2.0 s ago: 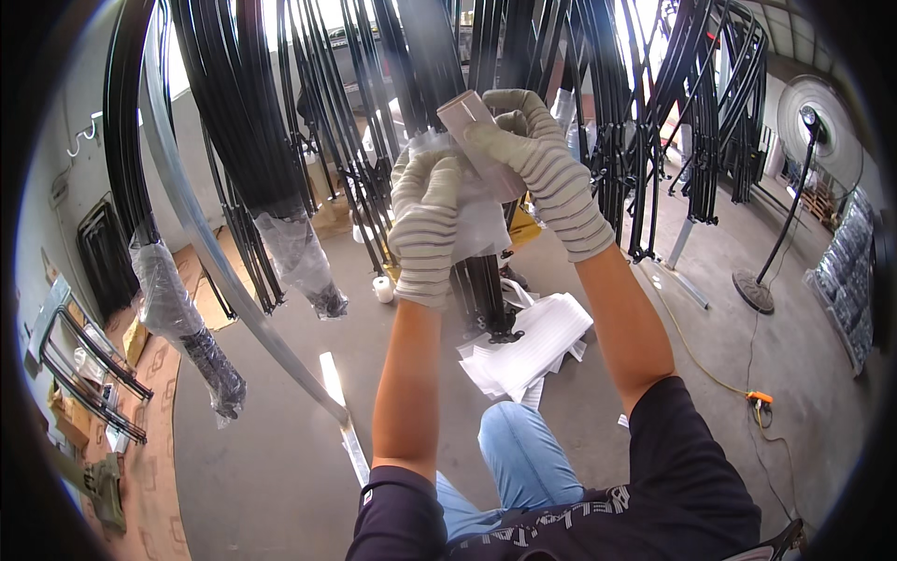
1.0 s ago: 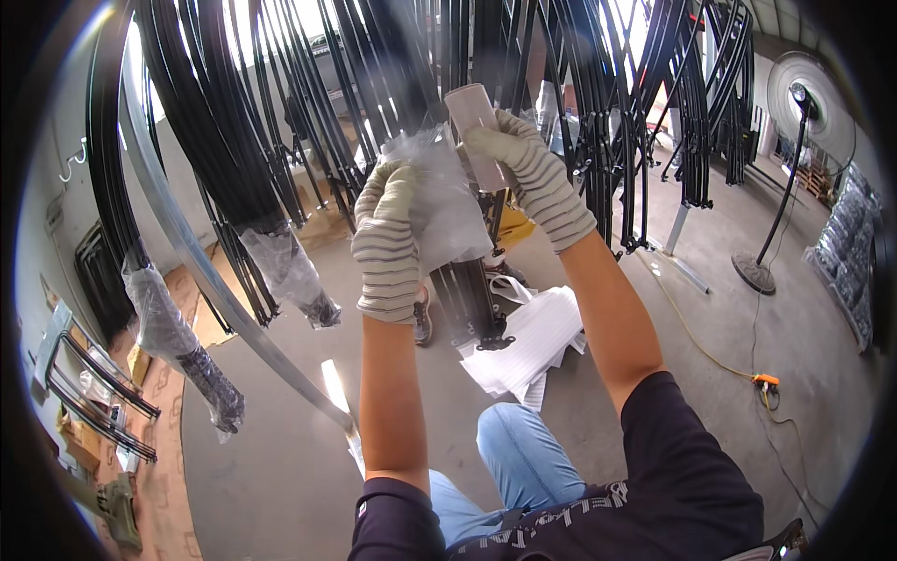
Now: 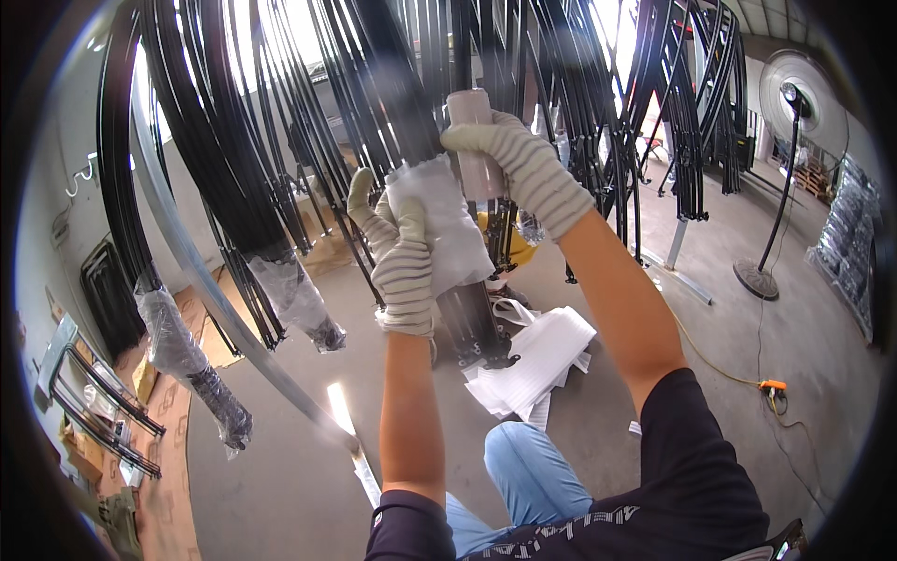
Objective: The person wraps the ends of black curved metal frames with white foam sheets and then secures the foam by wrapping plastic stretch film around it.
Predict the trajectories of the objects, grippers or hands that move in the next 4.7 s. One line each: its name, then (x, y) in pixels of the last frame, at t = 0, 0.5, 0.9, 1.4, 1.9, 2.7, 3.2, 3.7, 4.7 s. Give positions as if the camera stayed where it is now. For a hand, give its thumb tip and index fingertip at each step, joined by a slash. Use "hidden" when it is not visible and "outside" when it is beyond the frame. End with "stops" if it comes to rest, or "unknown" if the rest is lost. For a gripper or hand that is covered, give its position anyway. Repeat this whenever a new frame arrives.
roll of plastic stretch film: (475, 144) (421, 158) (413, 164) (408, 169) (364, 196) (375, 165) (322, 228) (371, 208) (459, 179)
bundle of black curved metal frames with white foam sleeve: (442, 227) (456, 235) (456, 237) (444, 240) (402, 255) (409, 257) (418, 236) (402, 236) (416, 240)
left hand: (413, 199)/(374, 173) (456, 156)/(426, 160) (448, 157)/(420, 150) (431, 153)/(406, 152) (360, 174)/(356, 167) (415, 149)/(359, 155) (317, 197)/(321, 209) (397, 207)/(393, 207) (418, 209)/(364, 156)
right hand: (442, 134)/(452, 127) (417, 97)/(436, 147) (423, 123)/(403, 139) (405, 126)/(388, 138) (372, 146)/(356, 159) (391, 142)/(352, 154) (390, 130)/(369, 148) (373, 164)/(384, 163) (425, 141)/(440, 150)

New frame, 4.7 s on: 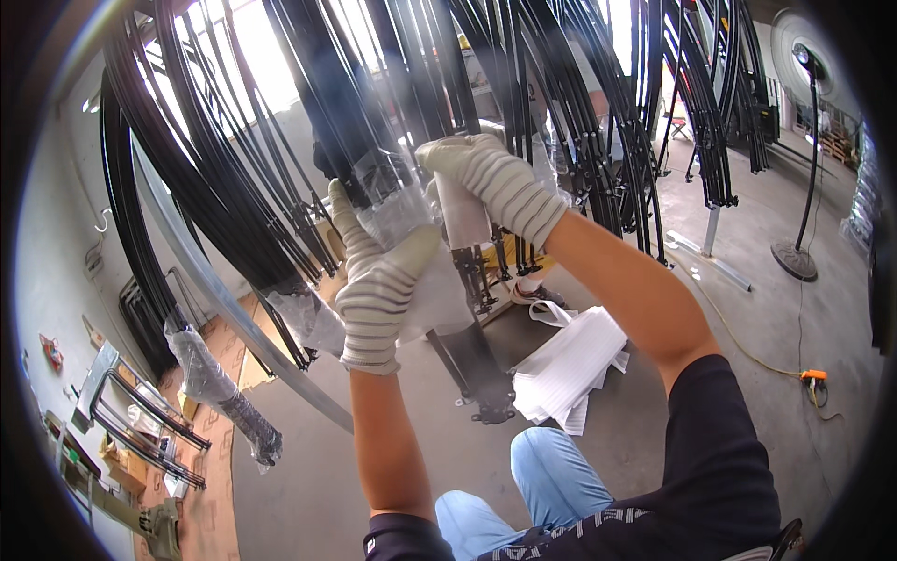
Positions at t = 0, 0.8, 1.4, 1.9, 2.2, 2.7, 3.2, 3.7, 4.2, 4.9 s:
roll of plastic stretch film: (461, 196) (376, 248) (312, 290) (395, 247) (440, 226) (472, 267) (372, 313) (344, 333) (402, 301) (482, 258)
bundle of black curved metal frames with white foam sleeve: (418, 266) (364, 285) (393, 281) (399, 261) (405, 256) (409, 247) (376, 255) (396, 267) (405, 260) (422, 249)
left hand: (413, 238)/(355, 190) (332, 283)/(332, 268) (319, 279)/(295, 276) (409, 268)/(391, 246) (385, 247)/(360, 220) (425, 288)/(372, 250) (410, 314)/(364, 288) (370, 314)/(343, 311) (404, 287)/(408, 274) (403, 257)/(405, 240)
right hand: (418, 163)/(440, 168) (282, 215)/(294, 201) (322, 201)/(326, 207) (425, 218)/(426, 191) (415, 231)/(426, 216) (451, 279)/(453, 227) (426, 277)/(410, 258) (369, 237)/(366, 229) (399, 223)/(385, 225) (458, 273)/(470, 250)

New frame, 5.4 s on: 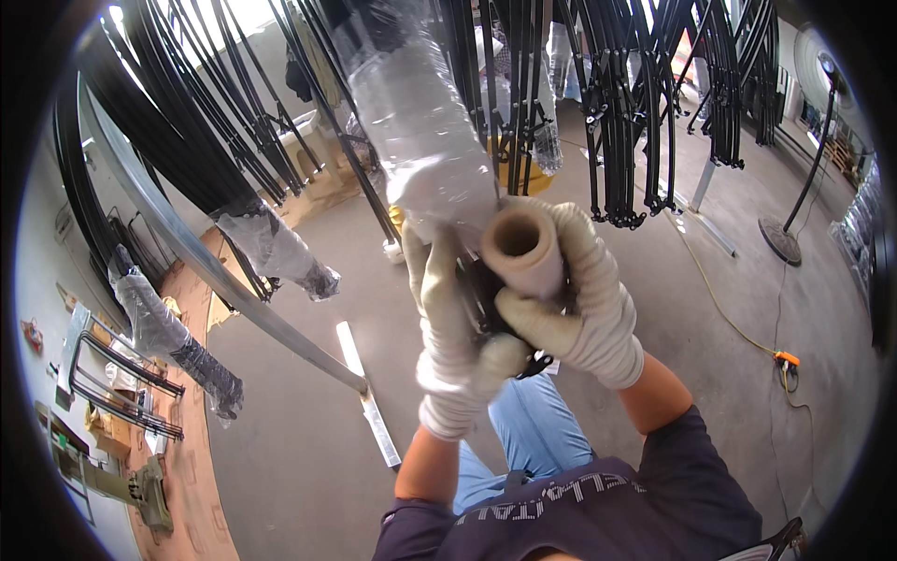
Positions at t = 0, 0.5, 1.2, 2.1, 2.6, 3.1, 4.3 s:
roll of plastic stretch film: (526, 255) (397, 322) hidden (526, 244) (534, 332) (491, 371) hidden
bundle of black curved metal frames with white foam sleeve: (425, 140) (406, 167) (419, 162) (403, 154) (401, 171) (403, 167) (397, 160)
left hand: (499, 319)/(411, 224) (417, 340)/(419, 286) (442, 261)/(461, 243) (400, 198)/(407, 171) (458, 453)/(426, 323) (520, 416)/(485, 342) (450, 301)/(457, 291)
right hand: (509, 294)/(521, 204) (461, 308)/(446, 231) (460, 200)/(440, 165) (481, 211)/(490, 211) (479, 327)/(474, 309) (493, 429)/(504, 320) (492, 262)/(497, 240)

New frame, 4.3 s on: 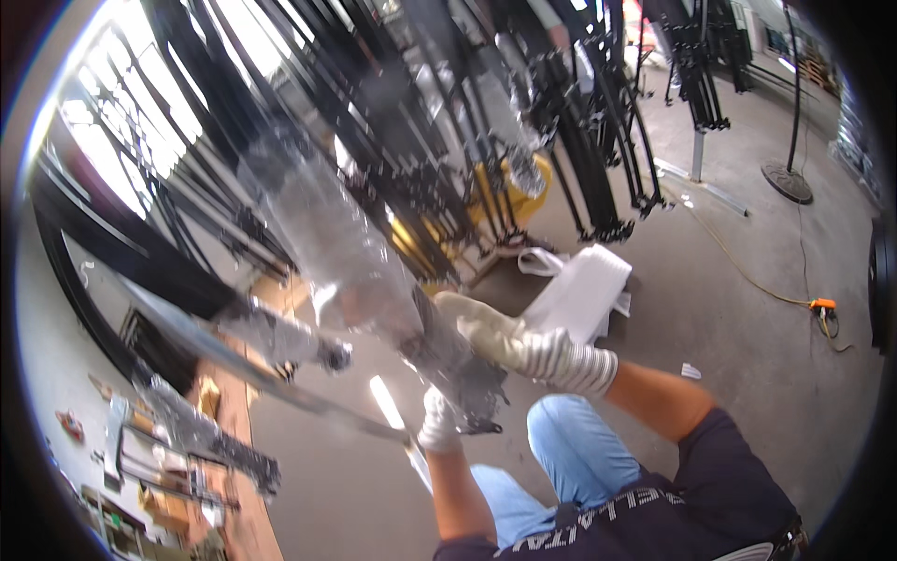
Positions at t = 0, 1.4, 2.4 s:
roll of plastic stretch film: hidden (496, 432) (453, 476)
bundle of black curved metal frames with white foam sleeve: (341, 252) (313, 286) (293, 285)
left hand: (448, 359)/(456, 346) (443, 448)/(396, 428) (486, 455)/(420, 459)
right hand: (472, 320)/(471, 296) (504, 473)/(479, 397) (374, 422)/(364, 333)

